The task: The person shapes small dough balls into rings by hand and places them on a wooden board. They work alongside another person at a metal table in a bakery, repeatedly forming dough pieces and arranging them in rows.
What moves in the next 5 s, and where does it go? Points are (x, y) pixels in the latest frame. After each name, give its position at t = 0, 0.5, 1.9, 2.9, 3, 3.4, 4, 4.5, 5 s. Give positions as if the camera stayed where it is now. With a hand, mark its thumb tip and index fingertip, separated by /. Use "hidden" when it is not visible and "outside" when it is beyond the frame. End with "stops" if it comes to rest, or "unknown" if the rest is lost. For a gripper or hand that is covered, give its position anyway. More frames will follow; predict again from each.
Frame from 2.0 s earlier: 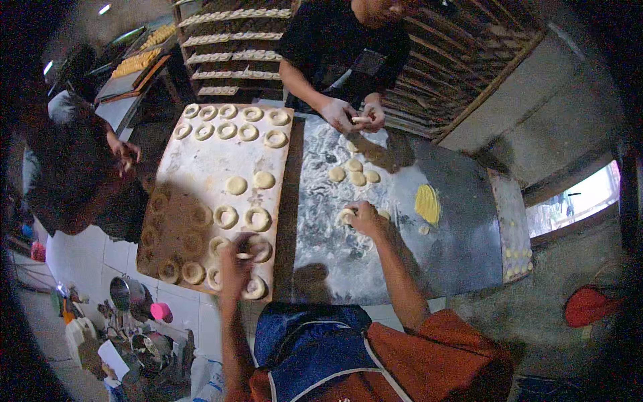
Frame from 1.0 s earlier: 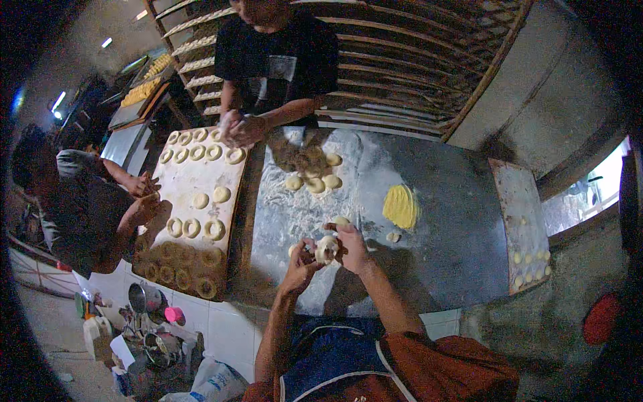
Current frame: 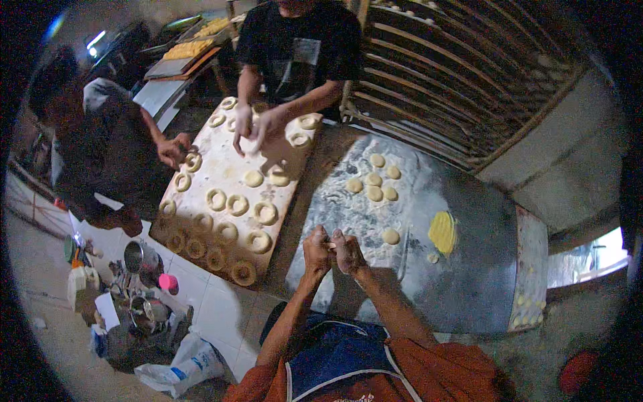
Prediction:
dough piece: (331, 244) (276, 230) (185, 217) stops
dough piece: (345, 253) (345, 253) (347, 253) (367, 259) (363, 257) (337, 250) (214, 255) (157, 224) (157, 224)
left hand: (318, 228)/(321, 240) (270, 222)/(268, 223) (303, 241)/(300, 230) (360, 253)/(352, 246) (355, 249)/(351, 250) (324, 235)/(329, 244) (204, 248)/(214, 245) (157, 229)/(152, 227) (165, 226)/(157, 221)
right hand: (333, 233)/(331, 244) (277, 223)/(280, 231) (347, 258)/(354, 250) (379, 248)/(370, 258) (363, 251)/(359, 256) (348, 237)/(340, 251) (215, 258)/(213, 250) (168, 227)/(170, 214) (329, 261)/(329, 249)

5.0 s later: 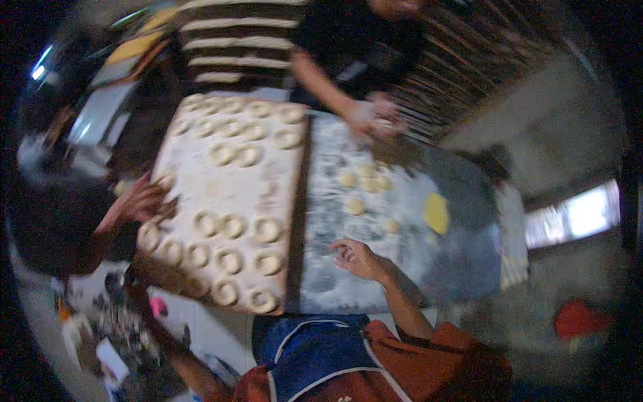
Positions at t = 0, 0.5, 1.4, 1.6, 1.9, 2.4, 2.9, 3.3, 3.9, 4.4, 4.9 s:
dough piece: (392, 226) (388, 226) (409, 253) (398, 251) (385, 248) (343, 242) (280, 191) stops
dough piece: (355, 206) (355, 206) (355, 206) (355, 206) (355, 206) (355, 206) (355, 206) (354, 205) (376, 229) (397, 243) (374, 240)
left hand: (149, 262)/(139, 259) (240, 251)/(226, 240) (398, 259)/(390, 244) (387, 254)/(381, 244) (371, 237)/(370, 245) (332, 229)/(332, 238) (260, 181)/(262, 191) (281, 201)/(278, 193) (372, 227)/(371, 224) (384, 239)/(377, 234) (360, 228)/(364, 238)
right hand: (339, 263)/(336, 250) (389, 226)/(393, 217) (414, 237)/(398, 228) (402, 232)/(389, 243) (386, 235)/(373, 244) (343, 229)/(341, 244) (279, 204)/(286, 193) (355, 206)/(358, 197) (374, 234)/(381, 213) (404, 227)/(394, 235) (376, 229)/(366, 238)

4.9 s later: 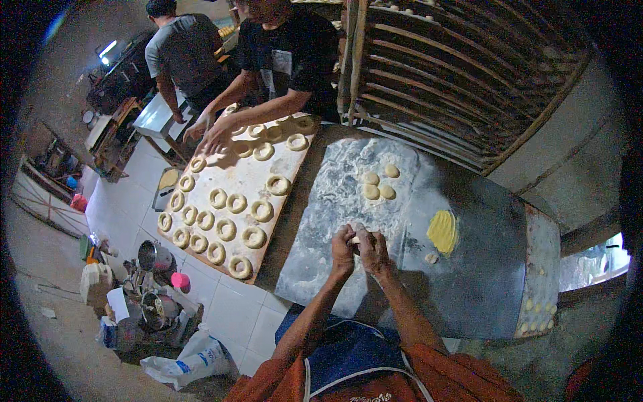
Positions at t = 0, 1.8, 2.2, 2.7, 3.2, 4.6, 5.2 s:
dough piece: (356, 240) (250, 181) stops
dough piece: (371, 192) (371, 200) (361, 224) (370, 236) (342, 225) (232, 177) (230, 173)
dough piece: (388, 192) (388, 192) (388, 192) (388, 192) (388, 192) (388, 192) (360, 212)
left hand: (344, 226)/(347, 237) (314, 205)/(313, 195) (361, 224)/(362, 221) (356, 233)/(352, 223) (336, 213)/(333, 222) (229, 172)/(224, 171) (354, 208)/(354, 205)
right hand: (360, 229)/(354, 240) (372, 202)/(376, 199) (365, 229)/(381, 207) (386, 218)/(373, 230) (344, 211)/(342, 227) (335, 200)/(341, 189) (362, 217)/(368, 207)

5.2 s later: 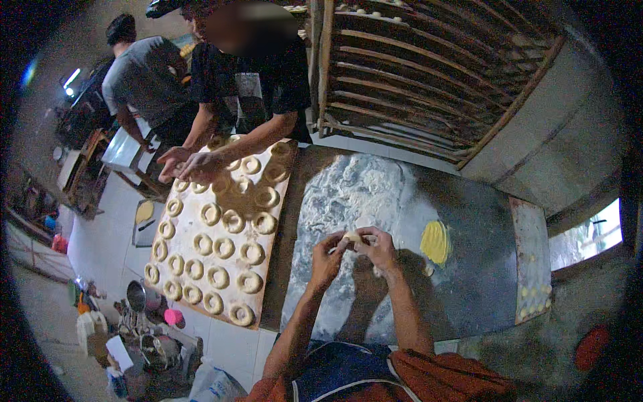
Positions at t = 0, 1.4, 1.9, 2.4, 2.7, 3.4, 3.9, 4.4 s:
dough piece: (352, 238) (311, 250) (227, 255) (171, 233) (184, 240) stops
left hand: (347, 239)/(346, 234) (284, 244)/(296, 250) (209, 244)/(218, 253) (156, 235)/(165, 242) (175, 250)/(169, 245) (296, 265)/(288, 255) (257, 380)/(241, 378) outside
right hand: (355, 244)/(360, 233) (312, 237)/(311, 242) (219, 260)/(223, 254) (170, 243)/(173, 233) (217, 250)/(222, 222) (355, 269)/(352, 258) (326, 332)/(294, 352) (350, 323)/(334, 330)

